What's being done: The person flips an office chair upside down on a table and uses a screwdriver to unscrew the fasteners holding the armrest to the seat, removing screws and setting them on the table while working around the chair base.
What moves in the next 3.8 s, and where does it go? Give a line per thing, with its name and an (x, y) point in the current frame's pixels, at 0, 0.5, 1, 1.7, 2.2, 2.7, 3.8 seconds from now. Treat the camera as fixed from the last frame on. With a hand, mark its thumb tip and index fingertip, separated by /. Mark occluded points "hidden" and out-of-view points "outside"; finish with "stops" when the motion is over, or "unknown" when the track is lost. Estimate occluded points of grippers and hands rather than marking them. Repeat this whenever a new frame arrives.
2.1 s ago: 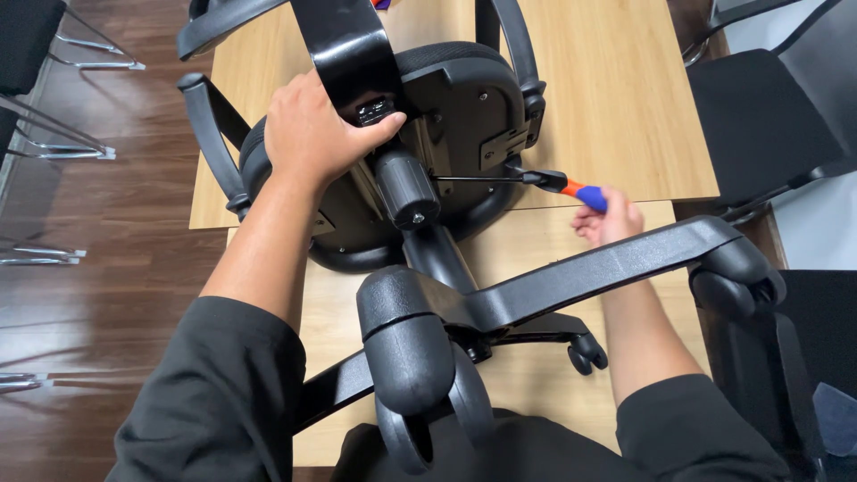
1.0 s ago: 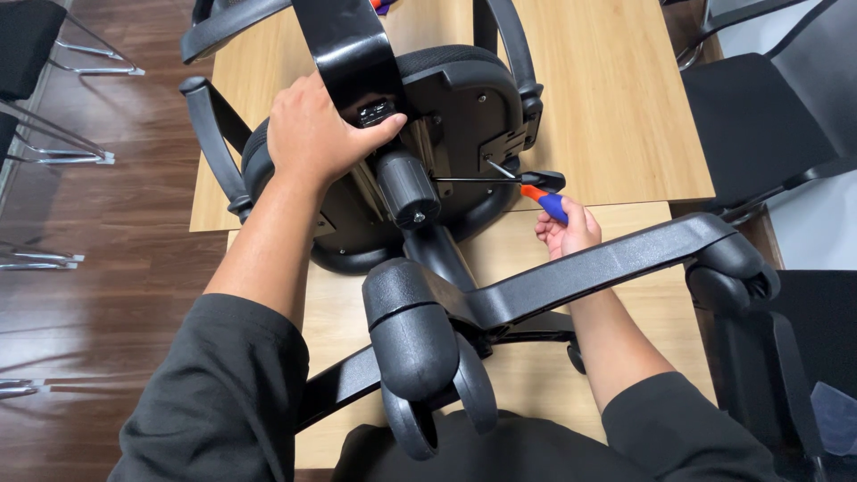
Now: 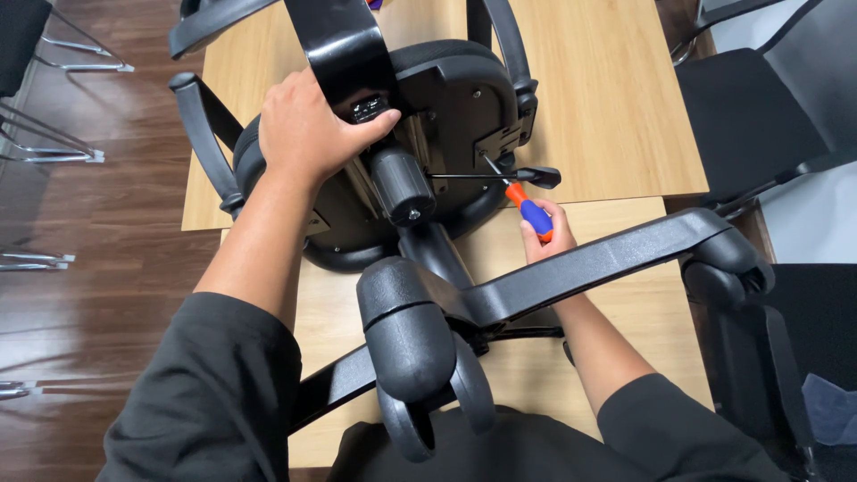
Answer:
right hand: (525, 220)/(539, 205) (545, 207)/(557, 198) (551, 205)/(562, 199) (559, 194)/(561, 196) (557, 196)/(559, 200) (543, 207)/(561, 201) (543, 204)/(552, 204)

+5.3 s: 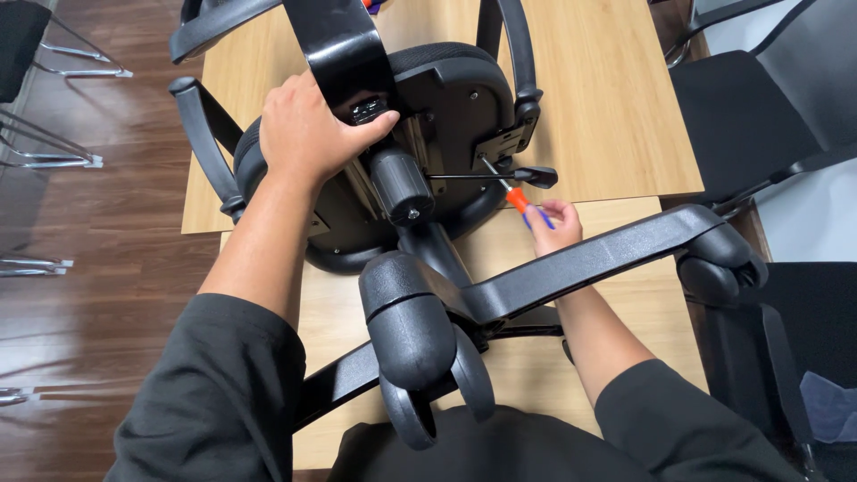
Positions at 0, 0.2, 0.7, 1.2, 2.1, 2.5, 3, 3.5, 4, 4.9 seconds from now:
orange and blue screwdriver: (518, 199) (520, 197) (522, 196) (523, 194) (591, 175) (557, 120) (552, 103) (545, 102) (558, 107) (579, 134)
black loop armrest: (512, 64) (512, 64) (512, 64) (512, 64) (512, 64) (516, 39) (513, 28) (500, 28) (507, 28) (517, 41)
left hand: (391, 119)/(350, 81) (391, 117)/(345, 77) (389, 118)/(349, 80) (390, 118)/(348, 77) (392, 118)/(346, 79) (392, 121)/(348, 91) (396, 122)/(353, 96) (399, 121)/(366, 95) (402, 131)/(375, 105) (400, 135)/(366, 102)
right hand: (530, 211)/(543, 206) (529, 208)/(545, 204) (525, 209)/(545, 203) (524, 210)/(542, 199) (588, 182)/(580, 176) (526, 115)/(546, 98) (521, 108)/(529, 105) (514, 107)/(525, 108) (527, 111)/(547, 111) (549, 125)/(560, 129)

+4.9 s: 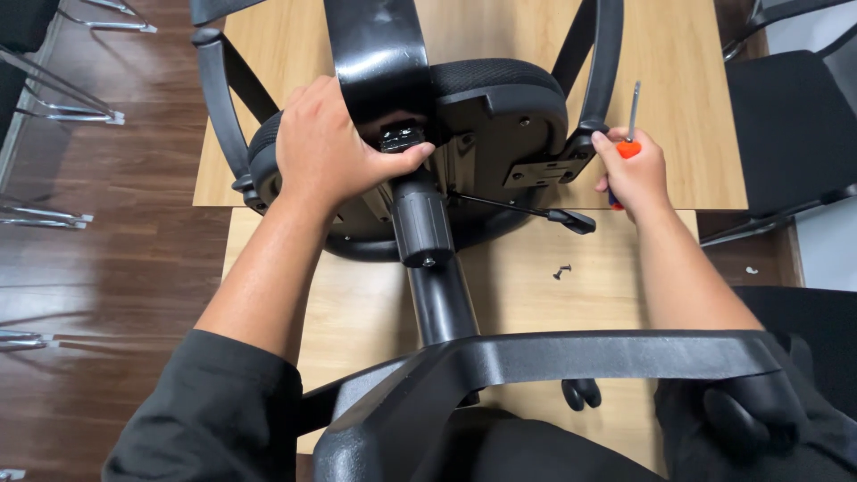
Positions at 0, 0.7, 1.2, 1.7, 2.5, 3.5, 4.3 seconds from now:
orange and blue screwdriver: (627, 150) (543, 232) (544, 229) (541, 225) (555, 225) (556, 228) (565, 230)
black loop armrest: (593, 78) (588, 114) stops
left hand: (429, 150)/(393, 109) (426, 145)/(375, 97) (423, 142)/(375, 97) (425, 143)/(375, 96) (427, 142)/(378, 101) (426, 142)/(375, 96) (423, 141)/(390, 103)
right hand: (594, 137)/(605, 142) (542, 241)/(541, 224) (544, 231)/(539, 217) (537, 234)/(548, 237) (571, 232)/(586, 237) (577, 240)/(582, 239) (590, 243)/(589, 240)

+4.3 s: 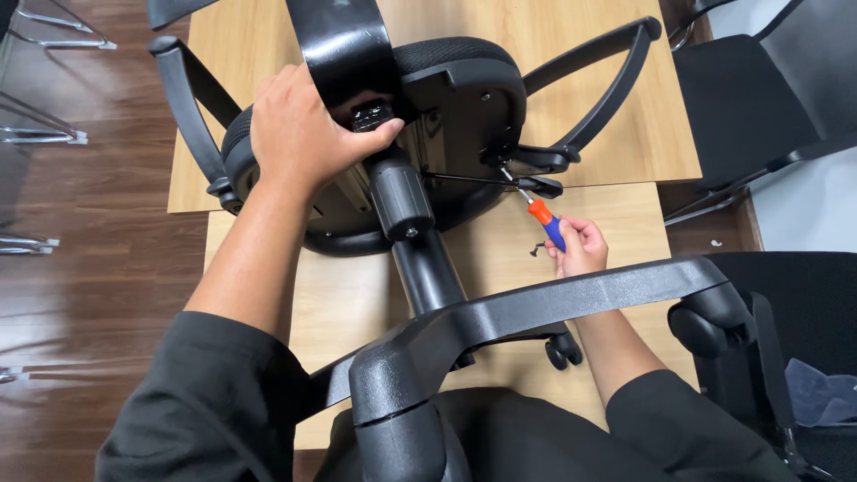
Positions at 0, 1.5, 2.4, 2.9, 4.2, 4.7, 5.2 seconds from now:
orange and blue screwdriver: (541, 212) (614, 238) (608, 234) (607, 242) stops
left hand: (397, 124)/(363, 90) (399, 125)/(365, 87) (385, 129)/(365, 97) (393, 135)/(374, 100) (375, 117)/(315, 48) (378, 212)/(346, 153) (401, 311)/(384, 277)
right hand: (565, 221)/(563, 219) (629, 245)/(617, 247) (568, 227)/(574, 214) (575, 209)/(581, 208) (549, 250)/(549, 255) (541, 255)/(545, 250) (534, 259)/(529, 252)

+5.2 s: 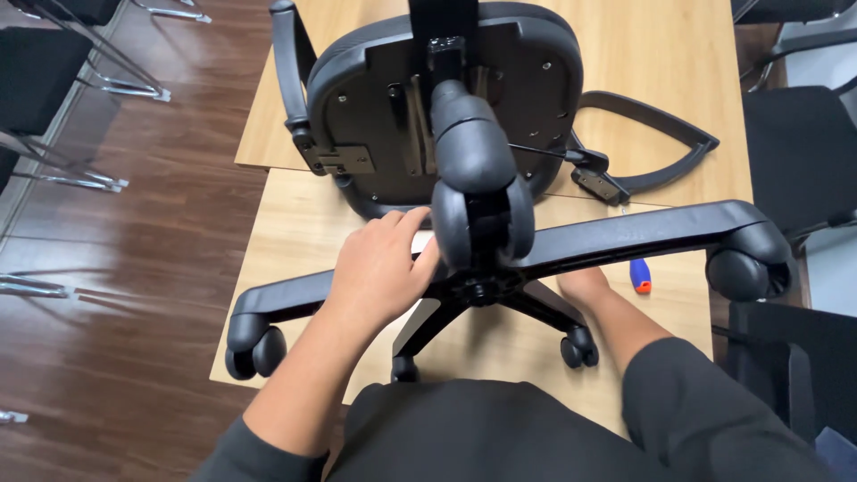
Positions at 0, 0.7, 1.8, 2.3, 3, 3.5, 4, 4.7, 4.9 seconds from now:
black office chair: (462, 167) (470, 153) (470, 153) (470, 153) (470, 153) (470, 153) (508, 161) (493, 151) (491, 143)
orange and blue screwdriver: (635, 250) (635, 250) (635, 250) (635, 250) (667, 260) (691, 267) (632, 381) (438, 286) (430, 242)
left hand: (436, 241)/(425, 214) (449, 320)/(474, 335) (338, 251)/(344, 246) (326, 234)/(334, 227) (326, 206)/(310, 184) (341, 158)/(310, 125) (379, 162)/(366, 130) (373, 166)/(357, 134) (371, 167)/(355, 135)
right hand: (558, 258)/(554, 253) (474, 330)/(475, 343) (444, 313)/(437, 300) (556, 341)/(539, 323) (658, 274)/(652, 277) (697, 282)/(685, 291) (664, 453)/(641, 431) (465, 318)/(455, 310) (452, 271)/(452, 255)

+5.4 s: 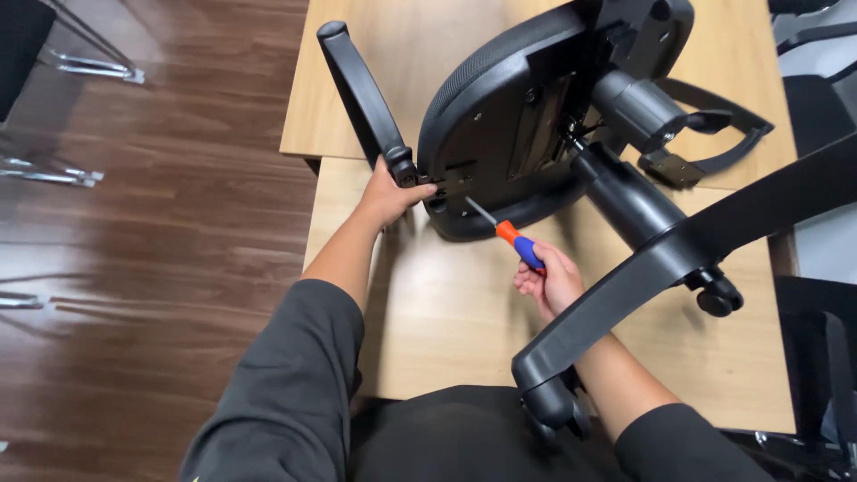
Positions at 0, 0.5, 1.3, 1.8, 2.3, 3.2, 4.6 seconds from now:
orange and blue screwdriver: (509, 233) (487, 236) (482, 238) (482, 240) (467, 246) stops
right hand: (539, 245)/(523, 243) (516, 250)/(500, 243) (512, 256)/(498, 247) (513, 257)/(499, 249) (498, 260)/(462, 270) (467, 259)/(492, 265) (483, 258)/(472, 261)

